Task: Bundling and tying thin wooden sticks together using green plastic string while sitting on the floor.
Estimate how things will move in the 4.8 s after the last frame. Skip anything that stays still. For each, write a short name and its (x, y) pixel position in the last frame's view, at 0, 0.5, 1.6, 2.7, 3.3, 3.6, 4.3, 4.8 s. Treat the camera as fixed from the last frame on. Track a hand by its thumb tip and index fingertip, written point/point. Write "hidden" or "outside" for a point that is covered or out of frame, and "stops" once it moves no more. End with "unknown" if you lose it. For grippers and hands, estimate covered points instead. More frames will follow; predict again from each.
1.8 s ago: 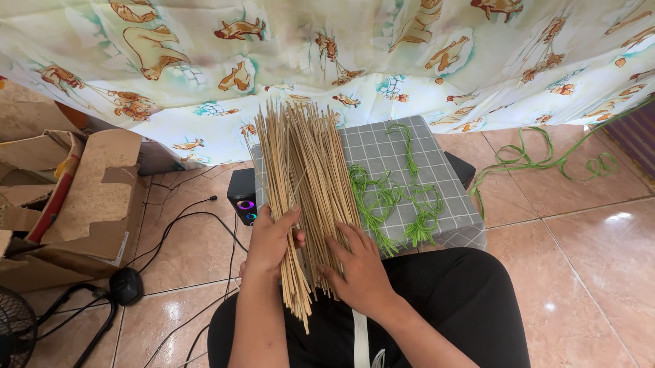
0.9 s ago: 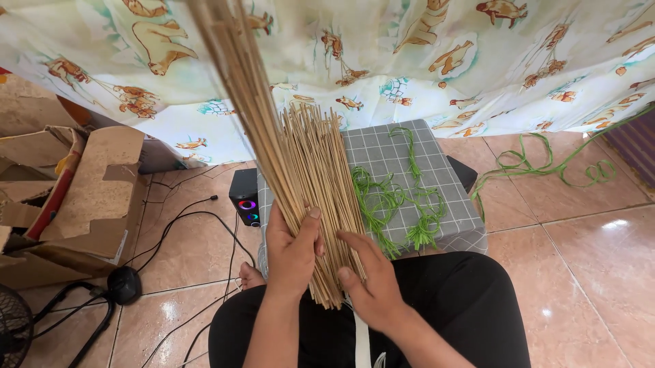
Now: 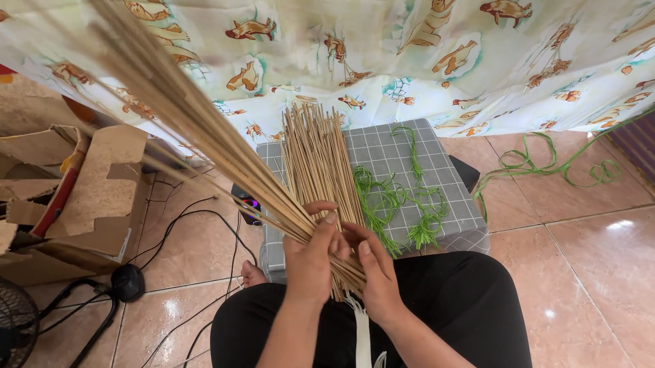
bundle of thin wooden sticks: (241, 169) (279, 136) (256, 151) (264, 173) (242, 174) (242, 179) (192, 218) (244, 179)
left hand: (335, 219)/(335, 208) (287, 202)/(282, 194) (310, 209)/(316, 209) (321, 210)/(326, 208) (309, 209)/(315, 195) (306, 207)/(319, 203) (263, 209)/(267, 204) (340, 220)/(346, 215)
right hand: (363, 245)/(343, 226) (340, 244)/(345, 219) (378, 250)/(371, 220) (352, 242)/(348, 235) (348, 257)/(341, 249) (352, 253)/(348, 250) (389, 235)/(365, 226) (360, 233)/(342, 235)

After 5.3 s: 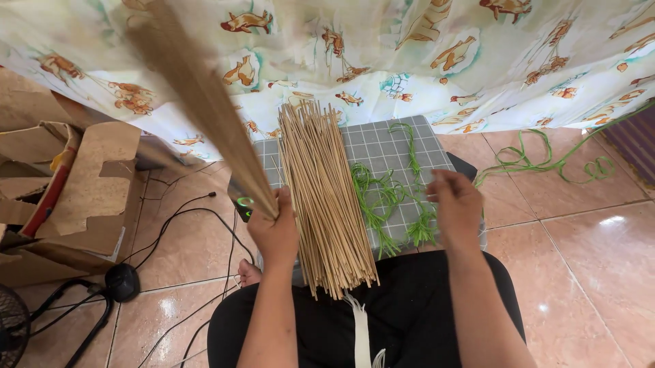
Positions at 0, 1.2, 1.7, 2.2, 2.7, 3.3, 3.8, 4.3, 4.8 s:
bundle of thin wooden sticks: (227, 133) (231, 147) (408, 129) (319, 111) (230, 118) (210, 116) (268, 139) (279, 140) (223, 154)
green plastic string: (421, 225) (414, 173) (404, 200) (439, 173) (514, 181) (502, 193) (414, 275) (456, 250) (453, 253)
left hand: (286, 190)/(284, 191) (301, 200)/(304, 192) (387, 207)/(369, 177) (309, 188)/(302, 187) (283, 187)/(283, 190) (250, 179)/(247, 186) (310, 217)/(312, 213) (333, 202)/(330, 187) (306, 199)/(308, 196)
right hand: (438, 179)/(434, 173) (435, 149)/(430, 141) (396, 193)/(391, 182) (462, 179)/(453, 155) (526, 175)/(516, 162) (612, 186)/(596, 173) (491, 277)/(501, 225) (366, 254)/(354, 237) (346, 271)/(339, 252)

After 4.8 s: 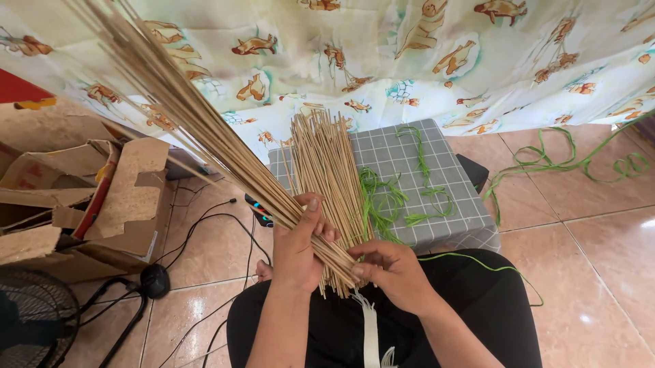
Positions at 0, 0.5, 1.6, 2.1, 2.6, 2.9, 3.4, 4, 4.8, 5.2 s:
bundle of thin wooden sticks: (237, 162) (226, 168) (247, 167) (267, 151) (269, 170) (218, 185) (235, 189) (247, 185) (221, 280) (265, 281)
green plastic string: (455, 255) (440, 247) (451, 249) (438, 255) (442, 256) (447, 248) (446, 250) (439, 242) (394, 252) (399, 234)
left hand: (315, 202)/(317, 200) (315, 201)/(316, 199) (343, 211)/(341, 208) (332, 203)/(335, 217) (342, 220)/(338, 215) (297, 201)/(298, 210) (331, 216)/(334, 223) (328, 221)/(327, 215) (339, 291)/(320, 283) (346, 290)/(343, 282)
right hand: (356, 273)/(350, 254) (355, 268)/(351, 260) (390, 233)/(358, 237) (344, 273)/(336, 261) (354, 282)/(348, 280) (372, 260)/(355, 232) (416, 226)/(361, 225) (353, 283)/(357, 288) (424, 259)/(371, 238) (473, 235)/(385, 254)

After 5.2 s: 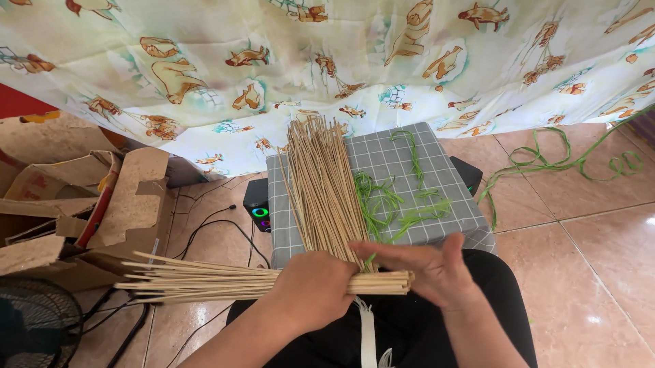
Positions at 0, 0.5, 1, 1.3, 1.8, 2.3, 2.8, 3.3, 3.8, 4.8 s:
bundle of thin wooden sticks: (266, 283) (300, 290) (256, 297) (279, 304) (187, 263) (187, 281) (226, 304) (256, 301) (220, 289) (191, 304)
green plastic string: (394, 235) (403, 240) (409, 241) (384, 241) (394, 279) (408, 257) (421, 275) (417, 308) (408, 297) (372, 252)
left hand: (344, 291)/(341, 283) (364, 284)/(366, 270) (387, 328)/(354, 291) (389, 318)/(369, 303) (340, 257)/(333, 257) (336, 250)/(328, 257) (359, 276)/(350, 276) (361, 295)/(360, 278) (357, 288)/(348, 289) (327, 265)/(320, 271)
right hand: (463, 234)/(379, 254) (470, 228)/(376, 254) (474, 246)/(372, 280) (484, 206)/(430, 171) (422, 307)/(414, 295) (393, 344)/(394, 341) (390, 331)/(392, 330) (396, 267)/(378, 247) (424, 272)/(416, 264) outside

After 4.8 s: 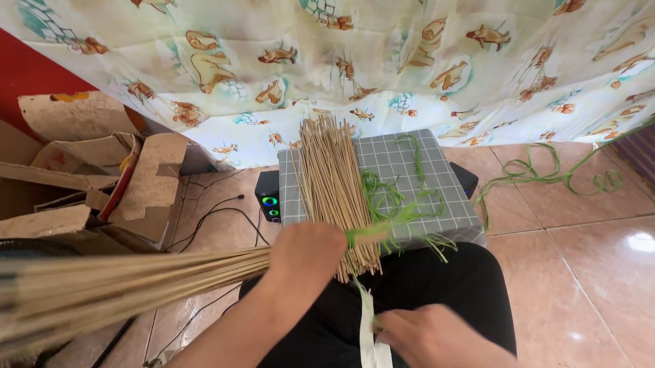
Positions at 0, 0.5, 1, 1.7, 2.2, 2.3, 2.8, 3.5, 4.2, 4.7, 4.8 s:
bundle of thin wooden sticks: (210, 271) (220, 278) (241, 294) (317, 297) (343, 285) (340, 279) (342, 277) (342, 281) (342, 288) stops
green plastic string: (368, 233) (367, 230) (383, 244) (341, 240) (366, 239) (362, 234) (350, 227) (365, 233) stops
left hand: (329, 244)/(322, 250) (332, 242)/(326, 246) (341, 254)/(337, 248) (362, 241)/(348, 266) (362, 224)/(369, 239) (356, 216)/(364, 224) (334, 223)/(346, 234) (352, 239)/(360, 212) (346, 230)/(355, 236) (341, 236)/(356, 226) (340, 233)/(353, 228)
right hand: (386, 334)/(388, 332) (378, 316)/(379, 315) (375, 275)/(368, 271) (376, 263)/(377, 278) (374, 237)/(375, 243) (371, 231)/(374, 244) (377, 228)/(364, 225) (357, 241)/(349, 233) (363, 235)/(358, 235) (363, 240)/(355, 242) (362, 244)/(352, 244)

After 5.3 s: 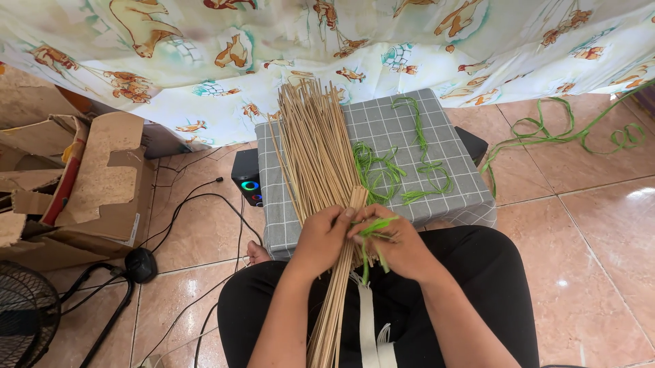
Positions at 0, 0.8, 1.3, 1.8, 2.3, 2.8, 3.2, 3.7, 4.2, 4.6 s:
bundle of thin wooden sticks: (338, 286) (338, 282) (338, 280) (338, 282) (342, 283) (339, 281) (334, 280) (336, 278) (499, 173) (505, 171)
green plastic string: (368, 229) (359, 217) (362, 216) (367, 210) (358, 221) (354, 219) (347, 221) (348, 224) (576, 237) (537, 248)
left hand: (343, 210)/(349, 232) (346, 198)/(356, 212) (355, 217)/(358, 213) (352, 214)/(359, 212) (347, 224)/(357, 232) (347, 221)/(352, 220) (322, 203)/(328, 206) (328, 211)/(334, 210) (257, 198)/(260, 187) (274, 206)/(273, 195)
right hand: (359, 237)/(351, 238) (367, 207)/(359, 209) (370, 206)/(363, 205) (368, 211)/(371, 185) (368, 223)/(384, 204) (361, 223)/(359, 223) (379, 221)/(395, 249) (356, 248)/(344, 236) (546, 231)/(566, 219) (529, 238)/(538, 201)

